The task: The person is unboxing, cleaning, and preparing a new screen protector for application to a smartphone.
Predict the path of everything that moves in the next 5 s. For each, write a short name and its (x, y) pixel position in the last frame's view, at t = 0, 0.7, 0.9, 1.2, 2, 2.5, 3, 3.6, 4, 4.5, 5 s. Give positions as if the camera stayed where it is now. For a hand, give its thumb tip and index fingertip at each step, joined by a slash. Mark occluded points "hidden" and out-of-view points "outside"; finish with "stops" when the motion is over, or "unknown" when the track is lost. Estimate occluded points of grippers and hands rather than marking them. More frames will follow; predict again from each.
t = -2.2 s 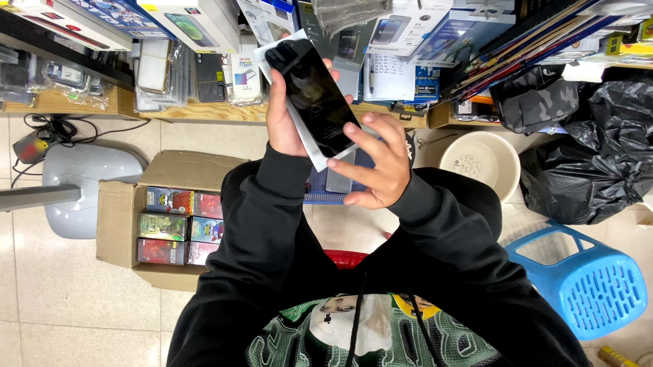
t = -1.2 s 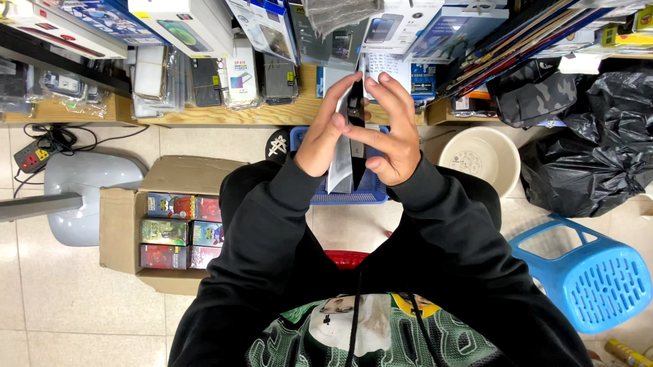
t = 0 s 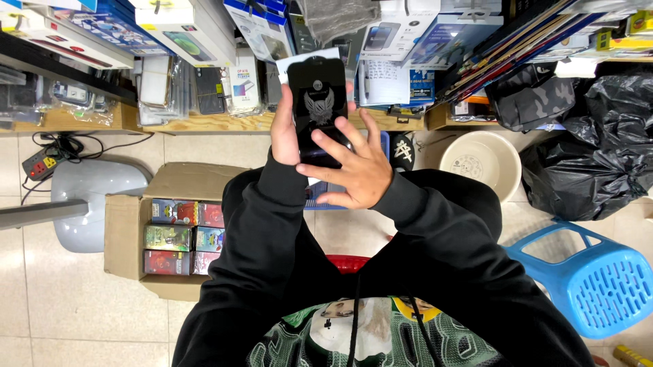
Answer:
black screen protector with eagle logo: (318, 110) (355, 140) (349, 133) (330, 117) (357, 132) (371, 109) (410, 121) (404, 128) (400, 128) (398, 128) (416, 115)
white paper sleeve: (285, 71) (335, 105) (328, 99) (319, 182) (339, 111) (357, 113) (343, 113) (355, 115) (353, 116) (353, 118) (358, 147)
left hand: (281, 85)/(338, 75) (343, 125)/(360, 108) (331, 111)/(358, 101) (304, 84)/(339, 78) (341, 119)/(365, 105) (371, 130)/(356, 89) (356, 119)/(340, 88) (371, 129)/(362, 95) (368, 128)/(358, 98) (375, 133)/(351, 94) (360, 126)/(364, 101)
right hand: (319, 203)/(298, 167) (380, 144)/(367, 91) (372, 149)/(370, 90) (330, 183)/(309, 140) (374, 134)/(388, 76) (374, 122)/(381, 73) (457, 76)/(414, 54) (449, 85)/(410, 62) (445, 85)/(403, 63) (442, 85)/(402, 65) (469, 72)/(432, 49)

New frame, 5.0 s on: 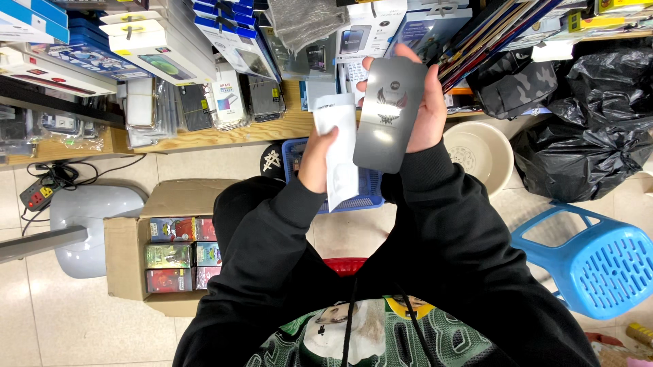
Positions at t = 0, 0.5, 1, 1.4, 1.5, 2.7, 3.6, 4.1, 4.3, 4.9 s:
black screen protector with eagle logo: (389, 115) (360, 135) (335, 153) (323, 150) (321, 146) (304, 134) (308, 142) (299, 133) (315, 139) (303, 104)
white paper sleeve: (339, 151) (344, 201) (317, 100) (290, 108) (286, 106) (269, 95) (284, 115) (264, 100) (283, 99) (273, 94)
grey cleaning cloth: (306, 19) (306, 19) (306, 19) (306, 19) (306, 19) (344, 124) (343, 130) (365, 99) (375, 84) (315, 131)
left hand: (337, 130)/(340, 105) (328, 123)/(380, 125) (303, 119)/(351, 113) (291, 120)/(339, 108) (287, 119)/(334, 103) (260, 112)/(285, 100) (280, 125)/(318, 101) (264, 107)/(309, 92) (281, 108)/(329, 97) (274, 110)/(312, 97)
right hand: (434, 69)/(397, 49) (396, 80)/(363, 76) (365, 68)/(337, 64) (333, 30)/(338, 6) (321, 31)/(329, 1) (347, 99)/(341, 101) (361, 98)/(363, 98) (376, 85)/(373, 81) (387, 92)/(385, 78) (304, 162)/(292, 154)

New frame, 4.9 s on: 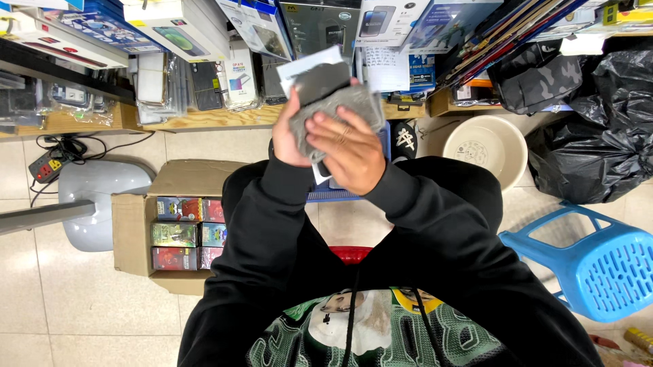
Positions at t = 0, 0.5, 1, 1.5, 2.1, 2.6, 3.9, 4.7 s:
black screen protector with eagle logo: (322, 86) (294, 95) (348, 85) (329, 96) (306, 99) (331, 118) (274, 91) (345, 151)
white paper sleeve: (293, 73) (277, 120) (330, 128) (305, 127) (282, 123) (305, 123) (255, 118) (327, 118)
grey cleaning cloth: (335, 114) (331, 162) (344, 108) (324, 133) (307, 163) (379, 77) (310, 150) (364, 86)
left hand: (293, 90)/(333, 79) (258, 76)/(300, 47) (322, 102)/(348, 86) (301, 100)/(344, 82) (272, 87)/(320, 63) (308, 94)/(343, 72) (230, 75)/(276, 46) (334, 102)/(354, 85)
right hand: (321, 146)/(309, 137) (346, 157)/(335, 148) (339, 106)/(352, 98) (323, 127)/(329, 120) (321, 163)/(315, 150) (388, 83)/(385, 70) (307, 174)/(289, 169) (352, 100)/(348, 84)

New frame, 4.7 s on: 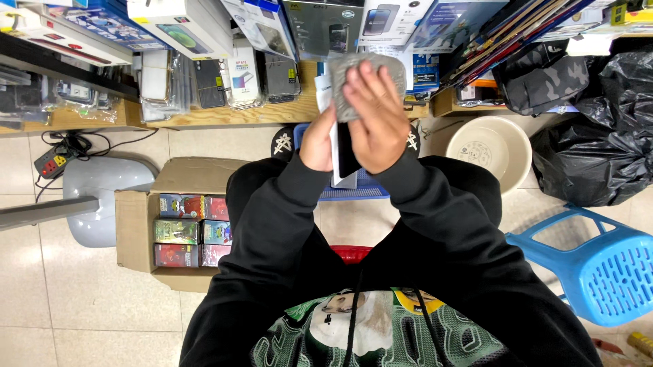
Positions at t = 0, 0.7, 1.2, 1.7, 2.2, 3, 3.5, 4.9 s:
black screen protector with eagle logo: (346, 151) (290, 85) (295, 97) (343, 121) (340, 115) (352, 98) (361, 86) (343, 103)
white paper sleeve: (329, 117) (270, 116) (271, 115) (312, 124) (316, 118) (327, 104) (325, 103) (319, 119)
grey cleaning cloth: (365, 86) (320, 138) (365, 122) (382, 96) (367, 97) hidden hidden hidden
left hand: (335, 101)/(356, 84) (251, 71)/(298, 44) (257, 74)/(302, 45) (313, 91)/(354, 76) (312, 84)/(354, 75) (310, 81)/(328, 71) (307, 78)/(317, 72) (317, 82)/(331, 76)
right hand: (353, 99)/(349, 83) (312, 163)/(297, 158) (378, 100)/(375, 92) (386, 70)/(376, 80) (371, 86)/(377, 63) (345, 110)/(377, 57) (344, 104)/(390, 60) (369, 86)/(366, 86)

